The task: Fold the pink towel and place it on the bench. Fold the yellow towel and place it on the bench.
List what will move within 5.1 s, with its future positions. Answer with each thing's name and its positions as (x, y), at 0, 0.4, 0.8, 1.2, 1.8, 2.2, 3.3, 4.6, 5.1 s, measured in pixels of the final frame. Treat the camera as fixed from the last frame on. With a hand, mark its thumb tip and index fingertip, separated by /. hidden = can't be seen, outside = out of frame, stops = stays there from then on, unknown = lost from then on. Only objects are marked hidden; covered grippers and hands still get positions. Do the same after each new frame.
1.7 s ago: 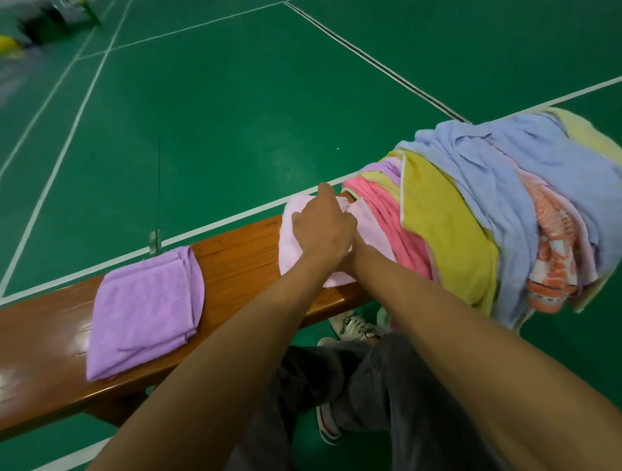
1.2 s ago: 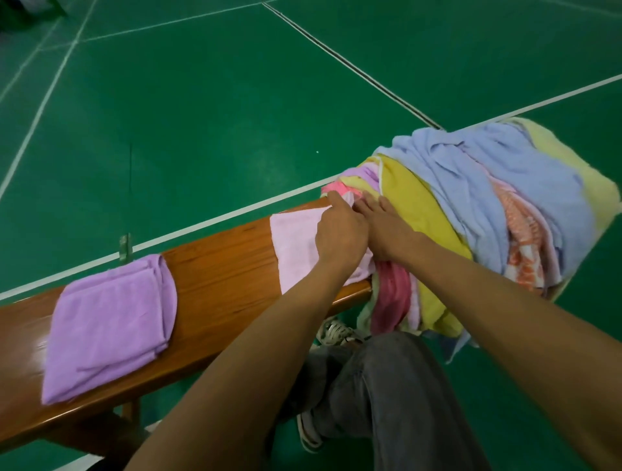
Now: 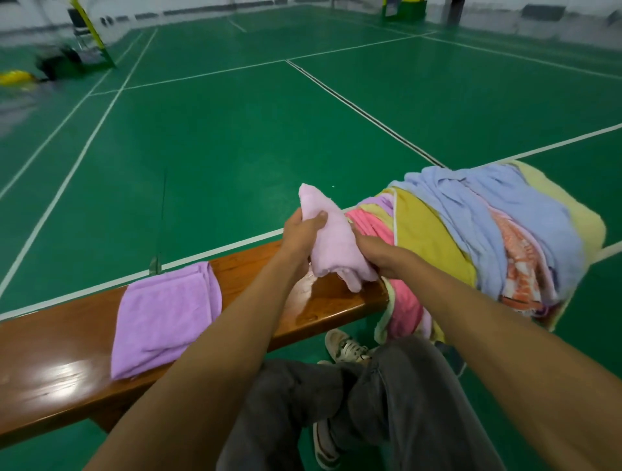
pale pink towel: (332, 238) (309, 218) (270, 228) (209, 278) (179, 304) (179, 307) (148, 305) stops
yellow towel with white trim: (428, 238) (428, 238) (428, 238) (428, 238) (428, 238) (428, 238) (428, 238) (441, 270) (441, 271)
left hand: (322, 215)/(317, 216) (296, 189)/(296, 192) (229, 210)/(230, 208) (160, 264)/(161, 266) (128, 322)/(123, 299) (140, 317)/(133, 297) (306, 232)/(310, 220) (417, 239)/(402, 235) (412, 247)/(415, 249)
right hand: (335, 228)/(339, 250) (322, 196)/(305, 224) (277, 211)/(292, 208) (216, 258)/(227, 258) (189, 309)/(206, 292) (201, 311)/(209, 282) (311, 255)/(323, 218) (429, 230)/(438, 219) (421, 236)/(430, 230)

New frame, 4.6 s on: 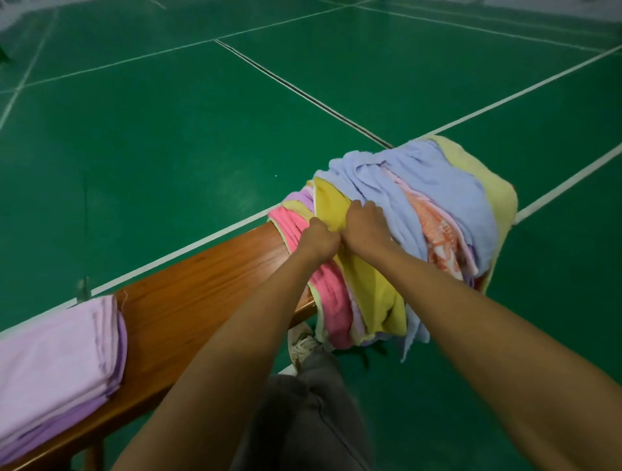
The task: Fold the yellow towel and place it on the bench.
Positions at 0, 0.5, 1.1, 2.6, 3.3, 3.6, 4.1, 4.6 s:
yellow towel with white trim: (362, 267) (359, 270) (315, 273) (236, 205) (180, 185) (187, 240) (208, 192) (187, 226)
left hand: (336, 237)/(324, 234) (330, 247)/(333, 249) (261, 175)/(271, 185) (183, 159)/(206, 168) (120, 176)/(129, 170) (107, 163)/(119, 147) (113, 131)/(141, 154) (109, 162)/(124, 171)
right hand: (348, 225)/(358, 212) (340, 232)/(350, 224) (309, 180)/(309, 206) (333, 130)/(276, 134) (269, 102)/(247, 120) (232, 115)/(228, 144) (261, 103)/(227, 135) (218, 89)/(204, 137)

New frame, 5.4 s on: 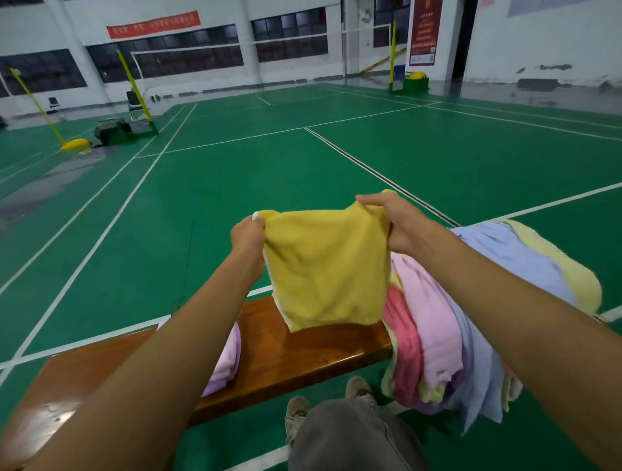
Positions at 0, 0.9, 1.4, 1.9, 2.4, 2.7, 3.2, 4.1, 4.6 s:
yellow towel with white trim: (327, 266) (324, 236) (326, 245) (323, 267) (320, 243) (337, 241) (333, 265) (315, 247) (310, 250)
left hand: (261, 226)/(267, 219) (249, 185)/(255, 201) (239, 225)/(247, 204) (258, 203)/(257, 205) (239, 199)/(244, 206) (229, 194)/(245, 190) (247, 218)/(250, 217) (216, 213)/(223, 217) (209, 224)/(218, 226)
right hand: (353, 201)/(353, 206) (367, 189)/(370, 186) (374, 190)/(381, 185) (374, 197)/(380, 195) (400, 183)/(392, 185) (402, 167)/(402, 164) (407, 200)/(395, 198) (403, 169)/(393, 172) (401, 188)/(395, 191)

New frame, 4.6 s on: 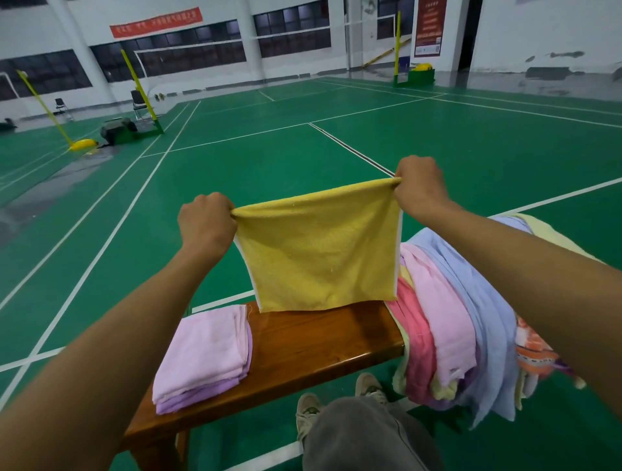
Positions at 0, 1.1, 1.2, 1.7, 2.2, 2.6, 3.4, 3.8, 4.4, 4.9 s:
yellow towel with white trim: (321, 249) (321, 250) (323, 250) (322, 261) (298, 224) (326, 329) (321, 318) (320, 318) (321, 319) (329, 315)
left hand: (218, 223)/(228, 225) (218, 195)/(225, 202) (224, 196)/(229, 203) (218, 203)/(222, 214) (193, 193)/(200, 206) (236, 320)/(236, 332) (236, 286)/(233, 295) (244, 283)/(239, 292) (330, 317)/(322, 297) (341, 316)/(333, 295)
right hand: (412, 184)/(406, 187) (403, 177)/(393, 178) (403, 179)/(395, 180) (391, 187)/(400, 192) (376, 173)/(375, 179) (404, 299)/(403, 298) (384, 269)/(388, 274) (373, 267)/(377, 269) (352, 299)/(375, 281) (352, 285)/(365, 273)

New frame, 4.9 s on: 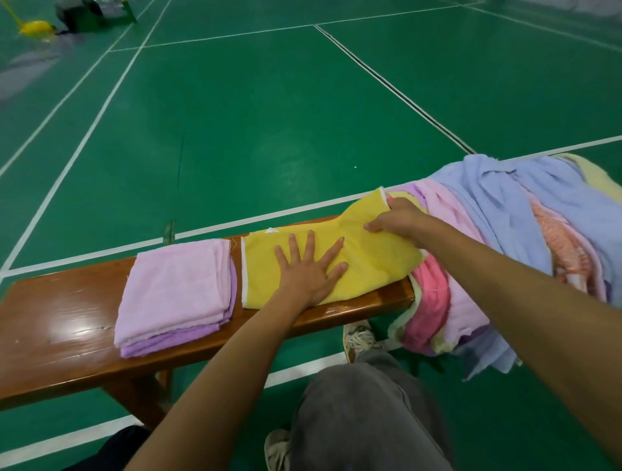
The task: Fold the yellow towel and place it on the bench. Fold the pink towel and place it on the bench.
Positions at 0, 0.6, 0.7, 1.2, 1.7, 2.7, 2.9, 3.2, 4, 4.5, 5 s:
yellow towel with white trim: (330, 258) (308, 275) (301, 274) (302, 273) (258, 265) (161, 293) (168, 293) stops
left hand: (345, 261)/(337, 236) (270, 228)/(293, 245) (269, 226)/(281, 251) (290, 247)/(264, 256) (236, 231)/(234, 249) (160, 260)/(140, 243) (179, 266)/(170, 247) (180, 266)/(169, 246) (252, 234)/(245, 210) (367, 206)/(354, 196) (465, 228)/(453, 217)
right hand: (362, 226)/(379, 212) (285, 241)/(310, 222) (276, 245)/(296, 240) (316, 254)/(338, 249) (278, 245)/(293, 245) (181, 275)/(198, 236) (182, 286)/(196, 254) (182, 284)/(196, 252) (263, 249)/(268, 216) (363, 227)/(366, 195) (463, 246)/(463, 219)

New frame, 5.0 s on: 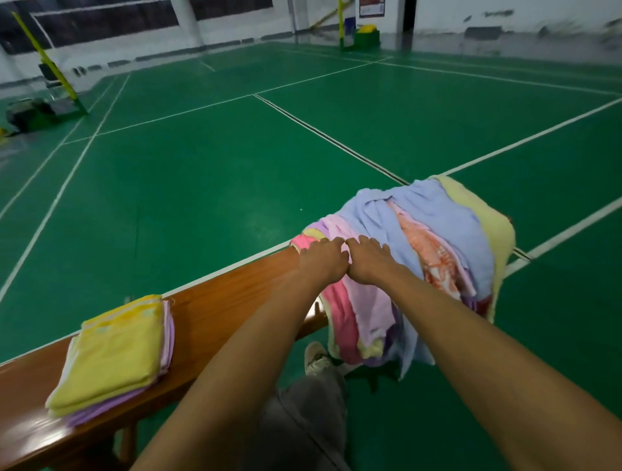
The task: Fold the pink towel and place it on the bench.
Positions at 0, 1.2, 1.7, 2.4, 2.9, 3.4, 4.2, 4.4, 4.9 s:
pink towel: (367, 296) (336, 274) (285, 293) (260, 276) (238, 265) (217, 266) (228, 257) (233, 258) (215, 253)
left hand: (345, 250)/(340, 244) (305, 248)/(311, 248) (271, 250)/(281, 257) (193, 236)/(199, 243) (149, 224)/(152, 211) (133, 216)/(134, 215) (130, 229)/(143, 209) (135, 222)/(143, 214) (96, 217)/(107, 222)
right hand: (348, 265)/(348, 243) (303, 264)/(295, 265) unknown

